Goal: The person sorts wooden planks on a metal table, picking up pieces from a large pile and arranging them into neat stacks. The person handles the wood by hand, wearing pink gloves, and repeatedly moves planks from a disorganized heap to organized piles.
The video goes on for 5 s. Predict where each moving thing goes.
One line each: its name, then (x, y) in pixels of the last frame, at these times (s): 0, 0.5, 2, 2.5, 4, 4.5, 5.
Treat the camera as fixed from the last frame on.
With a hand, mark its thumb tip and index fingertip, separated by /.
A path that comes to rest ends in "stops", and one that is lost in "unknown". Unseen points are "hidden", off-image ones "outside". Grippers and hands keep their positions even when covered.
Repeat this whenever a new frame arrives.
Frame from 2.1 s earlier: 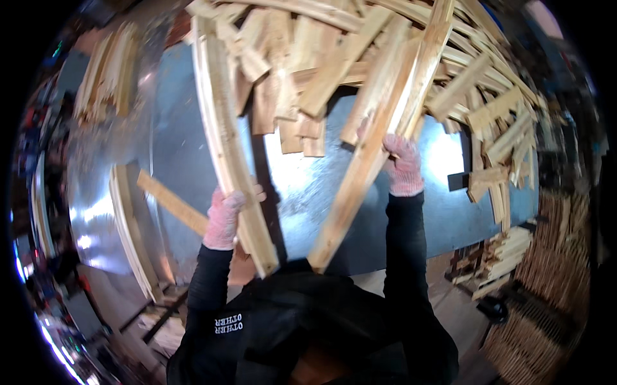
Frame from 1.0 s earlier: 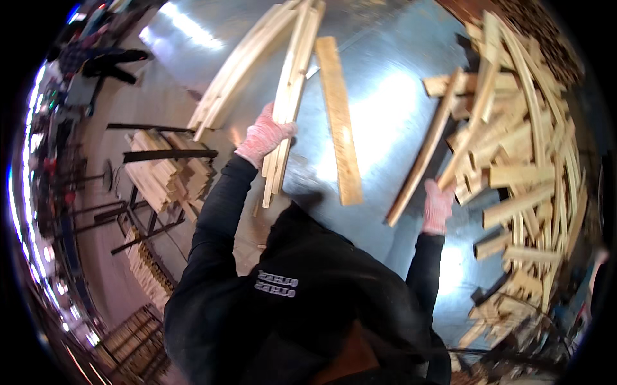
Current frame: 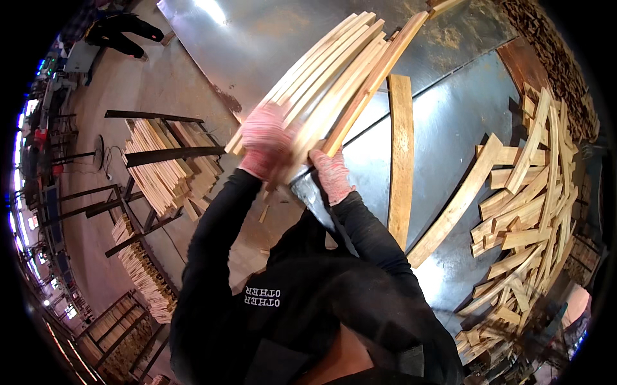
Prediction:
bundle of curved wooden planks: (335, 106) (316, 86) hidden hidden hidden hidden hidden
curved wooden plank: (376, 82) (361, 96) hidden hidden hidden hidden hidden
curved wooden plank: (463, 200) (463, 200) (500, 261) (451, 195) stops
curved wooden plank: hidden hidden hidden (508, 228) (404, 150) (402, 152) (373, 153)
curved wooden plank: hidden hidden hidden (513, 260) (492, 170) (503, 166) (391, 156)
left hand: (299, 118)/(281, 105) (285, 129)/(267, 84) (525, 186)/(526, 165) (459, 260)/(484, 234) (408, 204)/(396, 168) (371, 198)/(366, 161) (365, 190)/(349, 164)
right hand: (310, 151)/(327, 133) (294, 142)/(317, 133) (514, 263)/(516, 277) (495, 277)/(508, 281) (474, 210)/(497, 199) (498, 217)/(517, 201) (372, 190)/(386, 175)

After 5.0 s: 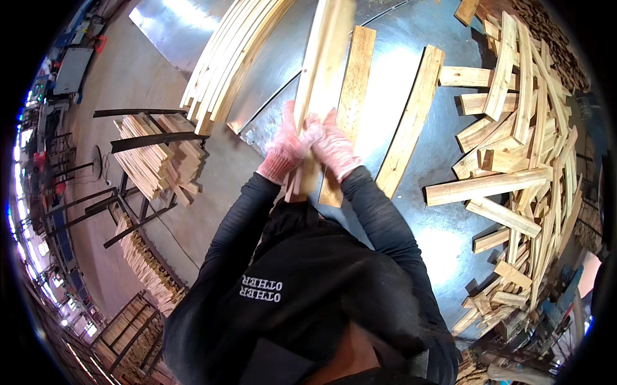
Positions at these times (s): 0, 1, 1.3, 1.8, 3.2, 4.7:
curved wooden plank: (413, 120) (413, 120) (413, 120) (413, 120) (413, 120) (479, 230)
curved wooden plank: (310, 87) (295, 88) (300, 76) (237, 61) hidden hidden
curved wooden plank: (330, 87) (310, 85) (316, 68) (247, 62) hidden hidden
left hand: (306, 122)/(290, 103) (296, 117)/(289, 101) (284, 106)/(282, 97) (199, 45)/(196, 48) (457, 22)/(452, 21) (458, 240)/(464, 217)
right hand: (313, 120)/(335, 111) (300, 137)/(308, 125) (285, 94)/(301, 84) (247, 61)/(218, 78) (488, 252)/(504, 266) (467, 254)/(482, 245)

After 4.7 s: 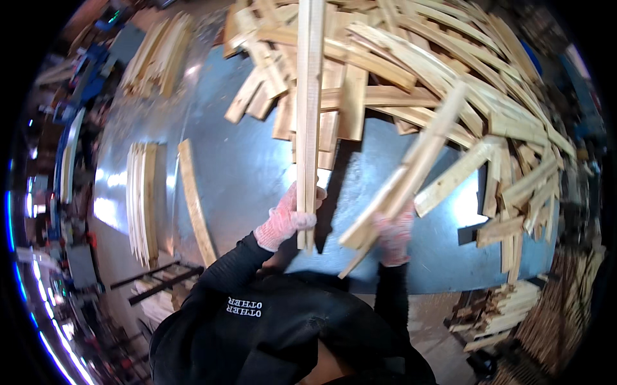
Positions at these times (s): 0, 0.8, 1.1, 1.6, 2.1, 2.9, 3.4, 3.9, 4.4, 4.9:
curved wooden plank: (405, 173) (273, 173) (272, 169) (191, 167) (176, 193) hidden hidden hidden hidden hidden
pair of curved wooden planks: (308, 116) (238, 185) (236, 184) (155, 187) (149, 198) hidden hidden hidden hidden hidden
knotty wooden plank: hidden hidden hidden hidden hidden (205, 112) (189, 64) (212, 81) (235, 122) (244, 118)
bunch of curved wooden planks: hidden hidden hidden hidden hidden hidden hidden (280, 130) (315, 117) (350, 110)
left hand: (317, 217)/(320, 190) (257, 225)/(250, 209) (245, 222)/(232, 211) (173, 227)/(153, 220) (166, 223)/(149, 218) (209, 131)/(207, 133) (189, 100)/(183, 87) (222, 101)/(229, 102) (250, 135)/(255, 132) (248, 160)/(252, 155)
right hand: (376, 213)/(401, 186) (237, 199)/(262, 171) (233, 196)/(250, 173) (213, 195)/(218, 176) (279, 152)/(311, 131) (406, 186)/(427, 152) (242, 110)/(241, 90) (282, 186)/(303, 164) (354, 177)/(373, 146) (381, 181)/(405, 148)

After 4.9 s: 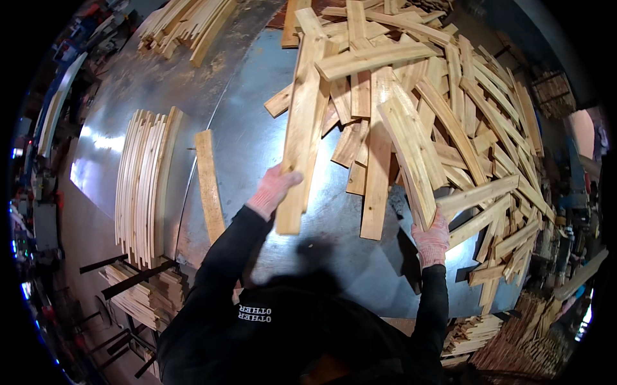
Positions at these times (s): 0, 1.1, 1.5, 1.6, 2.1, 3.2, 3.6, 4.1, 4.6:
golden-brown wooden plank: (211, 197) (211, 197) (225, 207) (232, 206) (241, 206) hidden hidden hidden hidden
knotty wooden plank: (302, 130) (201, 214) (226, 212) (232, 209) (238, 209) (109, 271) (205, 283) (244, 267) (185, 288)
bunch of curved wooden planks: (410, 159) (352, 168) (274, 176) (257, 170) (280, 164) (256, 178) (256, 178) (256, 178) (240, 176)
left hand: (299, 179)/(299, 171) (209, 242)/(209, 236) (246, 247)/(219, 235) (252, 248)/(230, 237) (255, 243)/(249, 237) (134, 300)/(130, 289) (184, 287)/(190, 275) (229, 262)/(228, 258) (169, 292)/(162, 278)
right hand: (414, 225)/(440, 202) (342, 211)/(375, 188) (267, 190)/(298, 163) (259, 187)/(285, 153) (298, 196)/(316, 160) (192, 214)/(196, 206) (296, 191)/(290, 166) (290, 258)/(287, 247) (295, 235)/(309, 228)

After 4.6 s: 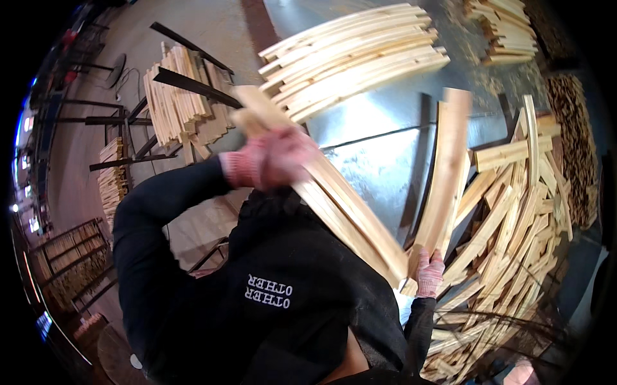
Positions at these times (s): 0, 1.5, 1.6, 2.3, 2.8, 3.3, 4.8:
curved wooden plank: hidden hidden hidden (380, 205) (383, 210) (377, 210) (401, 153)
pair of wooden planks: hidden (406, 230) (406, 230) (425, 244) (396, 234) (376, 217) (399, 163)
curved wooden plank: hidden hidden hidden (448, 235) (448, 235) (444, 240) (502, 238)
left hand: (293, 172)/(306, 155) (145, 83)/(144, 70) (171, 50)/(179, 34) (370, 224)/(371, 224) (378, 230)/(376, 227) (373, 227)/(372, 220) (394, 170)/(386, 143)
right hand: (419, 244)/(423, 246) (304, 89)/(330, 91) (299, 80)/(331, 82) (397, 254)/(428, 254) (378, 256)/(399, 258) (398, 264)/(421, 273) (473, 268)/(499, 271)

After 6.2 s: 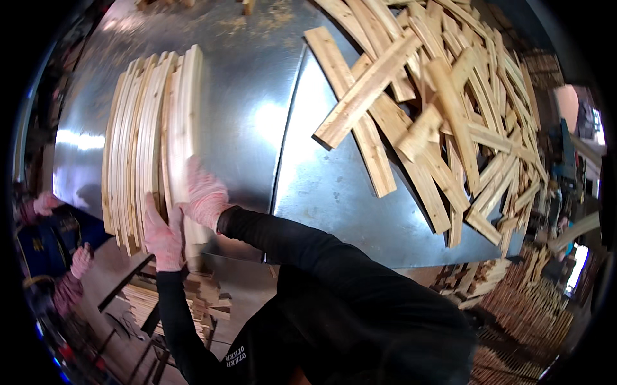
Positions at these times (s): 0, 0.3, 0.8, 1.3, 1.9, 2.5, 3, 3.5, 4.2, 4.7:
curved wooden plank: (368, 89) (368, 89) (385, 85) (441, 94) (367, 138) (269, 169) (269, 173) (216, 170) (191, 168) (159, 143)
bunch of curved wooden planks: hidden (444, 141) (429, 152) (437, 177) (441, 123) (283, 163) (285, 168) (315, 172) (208, 153) (172, 137)
curved wooden plank: hidden hidden hidden hidden hidden (353, 110) (306, 150) (326, 161) (305, 157) (305, 157)
left hand: (177, 207)/(157, 194) (196, 203)/(171, 180) (354, 131)/(329, 108) (394, 141)/(391, 100) (345, 196)/(331, 181) (299, 217)/(264, 199) (294, 218)/(261, 194) (232, 208)/(228, 198) (235, 207)/(204, 193) (192, 200)/(174, 190)
right hand: (184, 206)/(200, 160) (368, 125)/(398, 91) (436, 157)/(441, 124) (446, 190)/(446, 161) (410, 160)/(399, 153) (294, 169)/(311, 149) (294, 200)/(313, 181) (328, 191)/(331, 174) (264, 178)/(266, 161) (209, 189)/(203, 178)

